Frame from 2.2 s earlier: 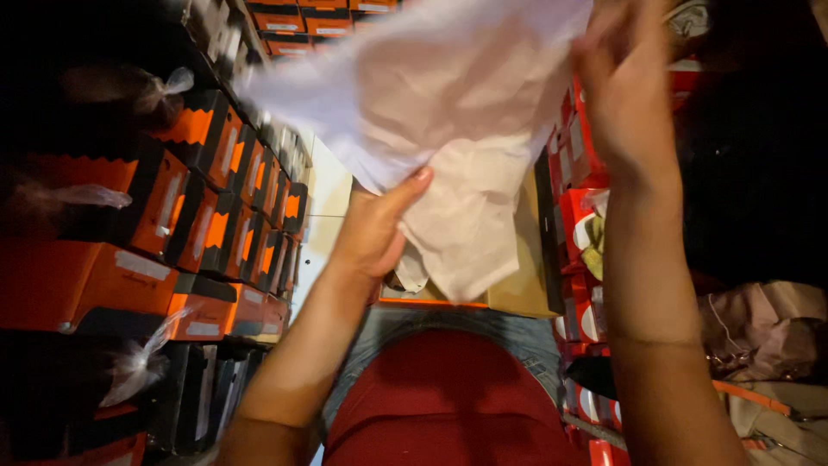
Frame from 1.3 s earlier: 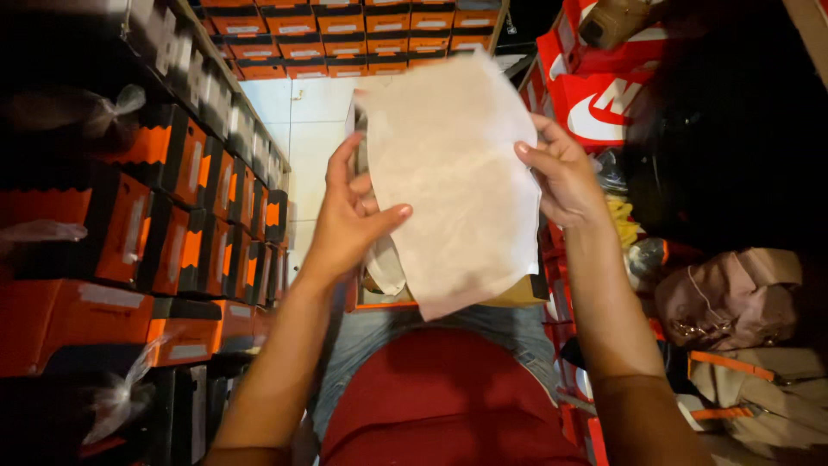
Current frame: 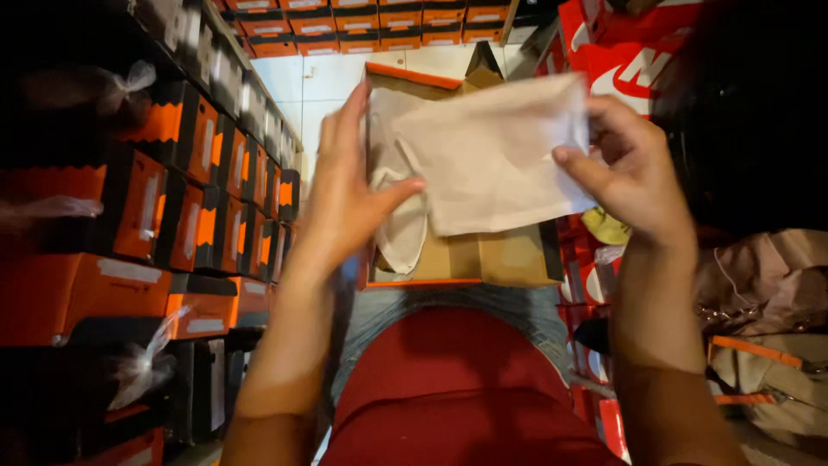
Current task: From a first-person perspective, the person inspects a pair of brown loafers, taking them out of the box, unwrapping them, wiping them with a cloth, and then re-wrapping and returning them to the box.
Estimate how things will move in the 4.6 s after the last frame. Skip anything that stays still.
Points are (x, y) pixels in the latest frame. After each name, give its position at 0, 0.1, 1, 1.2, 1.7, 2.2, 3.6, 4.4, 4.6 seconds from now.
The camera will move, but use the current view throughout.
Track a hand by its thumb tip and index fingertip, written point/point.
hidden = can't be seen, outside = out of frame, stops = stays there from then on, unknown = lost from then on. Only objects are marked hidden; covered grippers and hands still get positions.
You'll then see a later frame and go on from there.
white cloth dust bag: (494, 155) (496, 177) (484, 159) (482, 184) (493, 186) (558, 148) (492, 193) (604, 44) outside
left hand: (427, 196)/(372, 95) (461, 205)/(426, 93) (447, 177)/(433, 143) (428, 197)/(424, 171) (435, 185)/(423, 150) (469, 216)/(444, 150) (466, 199)/(472, 176) (432, 197)/(446, 186) (417, 196)/(430, 191)
right hand: (556, 163)/(565, 120) (548, 175)/(544, 136) (521, 171)/(540, 130) (528, 186)/(531, 150) (582, 166)/(590, 152) (540, 168)/(555, 141) (514, 205)/(523, 179) (602, 60)/(618, 38) outside

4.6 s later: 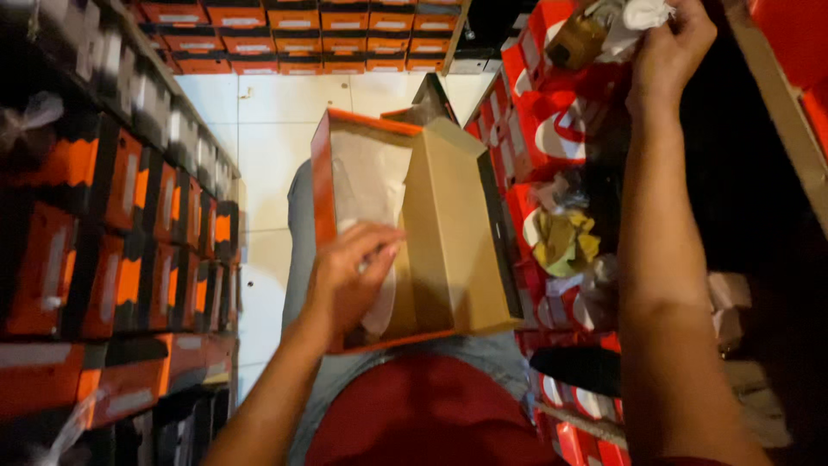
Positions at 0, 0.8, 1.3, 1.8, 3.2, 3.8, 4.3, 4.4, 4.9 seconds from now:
white cloth dust bag: (644, 16) (597, 4) (599, 6) outside hidden hidden hidden hidden hidden
white cloth dust bag: (369, 207) (369, 207) (369, 207) (369, 207) (369, 207) (382, 236) (395, 231) (411, 221) (438, 223)
brown loafer: hidden hidden hidden hidden hidden hidden (399, 236) (415, 230) (442, 232)
open orange shoebox: (411, 230) (411, 230) (411, 230) (411, 230) (415, 219) (429, 228) (424, 235) (419, 249) (419, 249)
left hand: (393, 254)/(405, 247) (399, 253)/(406, 248) (399, 249)/(406, 239) (405, 246)/(409, 235) (348, 252)/(325, 209) (359, 288)/(337, 224) (339, 239)/(315, 198) (339, 242)/(314, 197) (419, 258)/(367, 189)
right hand: (650, 10)/outside (594, 25)/(593, 15) (579, 31)/outside (570, 16)/outside (482, 96)/(484, 83) (394, 250)/(376, 191) (421, 208)/(398, 186) (441, 207)/(429, 173) (453, 217)/(449, 200)

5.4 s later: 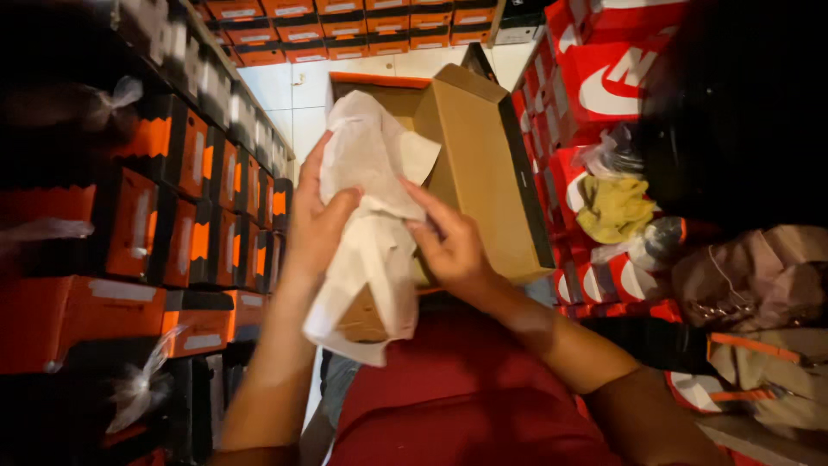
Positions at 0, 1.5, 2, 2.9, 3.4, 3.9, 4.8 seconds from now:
white cloth dust bag: (369, 220) (357, 143) (355, 141) (320, 145) (380, 160) (383, 143) (403, 145)
brown loafer: (366, 230) (370, 169) (378, 158) (346, 172) (398, 192) (410, 178) (433, 180)
open orange shoebox: (446, 181) (446, 181) (446, 181) (432, 165) (490, 184) (455, 204) (455, 204)
left hand: (363, 198)/(329, 139) (321, 136)/(337, 123) (315, 146)/(321, 131) (263, 150)/(301, 131) (316, 149)/(374, 136) (331, 136)/(376, 116) (294, 89)/(330, 73)
right hand: (410, 229)/(409, 187) (435, 293)/(433, 287) (463, 221)/(468, 171) (431, 295)/(431, 255) (472, 322)/(462, 314) (487, 277)/(485, 235) (491, 276)/(524, 201)

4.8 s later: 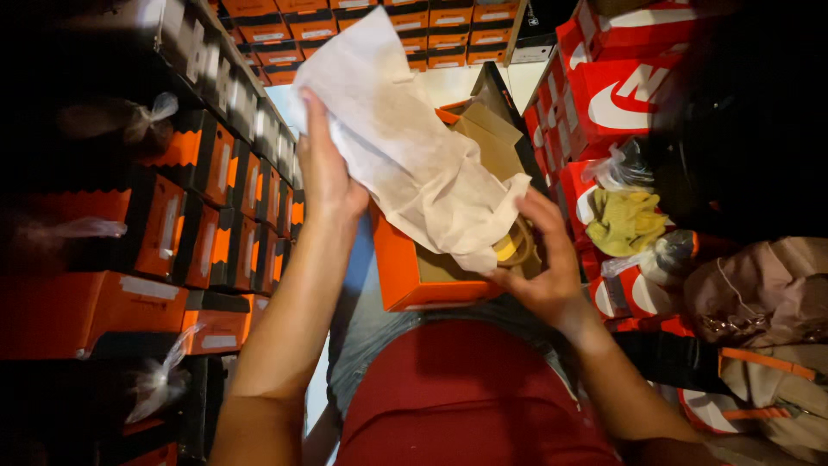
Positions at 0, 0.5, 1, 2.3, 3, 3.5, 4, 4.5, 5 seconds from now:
white cloth dust bag: (408, 153) (405, 128) (378, 118) (254, 30) (459, 216) (422, 295) stops
brown loafer: (433, 184) (444, 155) (496, 181) (626, 191) (566, 146) (458, 125) (403, 164) (408, 165) (413, 177)
crumpled white paper stuffing: hidden hidden hidden hidden hidden (469, 141) (415, 178) (417, 189) (420, 203)
small white sachet: hidden hidden (553, 204) (678, 218) (622, 220) (511, 209) (434, 252) (434, 259) (434, 267)
left hand: (306, 98)/(341, 85) (295, 81)/(328, 57) (251, 44)/(277, 29) outside (503, 329)/(511, 311) (405, 168)/(395, 127) (348, 163)/(377, 143) (372, 169)/(364, 142) (386, 173)/(355, 137)
right hand: (489, 278)/(522, 205) (515, 230)/(531, 182) (600, 235)/(596, 188) (743, 247)/(739, 203) (638, 232)/(656, 203) (524, 223)/(541, 197) (443, 226)/(444, 213) (415, 207)/(429, 199) (434, 216)/(438, 225)

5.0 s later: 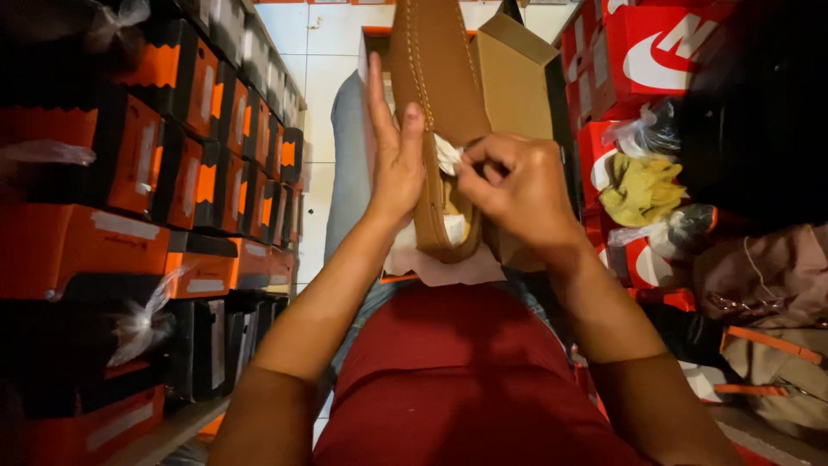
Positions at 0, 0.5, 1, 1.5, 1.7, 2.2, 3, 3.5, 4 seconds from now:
brown loafer: (440, 123) (432, 129) (429, 116) (434, 120) (429, 117) (428, 119) (410, 111) (409, 102) (417, 109)
crumpled white paper stuffing: (448, 154) (447, 133) (448, 135) (451, 146) (447, 136) (451, 141) (425, 130) stops
small white sachet: (454, 228) (449, 212) (449, 211) (441, 188) (431, 174) (439, 178) hidden hidden hidden
left hand: (411, 116)/(376, 69) (386, 101)/(384, 68) (382, 104)/(379, 66) (393, 109)/(385, 60) (382, 103)/(376, 61) (392, 108)/(381, 62) (376, 103)/(356, 62) (432, 119)/(361, 56) (389, 107)/(362, 59)
right hand: (462, 171)/(466, 182) (433, 180)/(471, 128) (475, 259)/(477, 267) (496, 242)/(444, 240) (525, 213)/(450, 208) (472, 243)/(425, 215) (503, 241)/(428, 177) (447, 196)/(417, 152) (510, 128)/(500, 106)

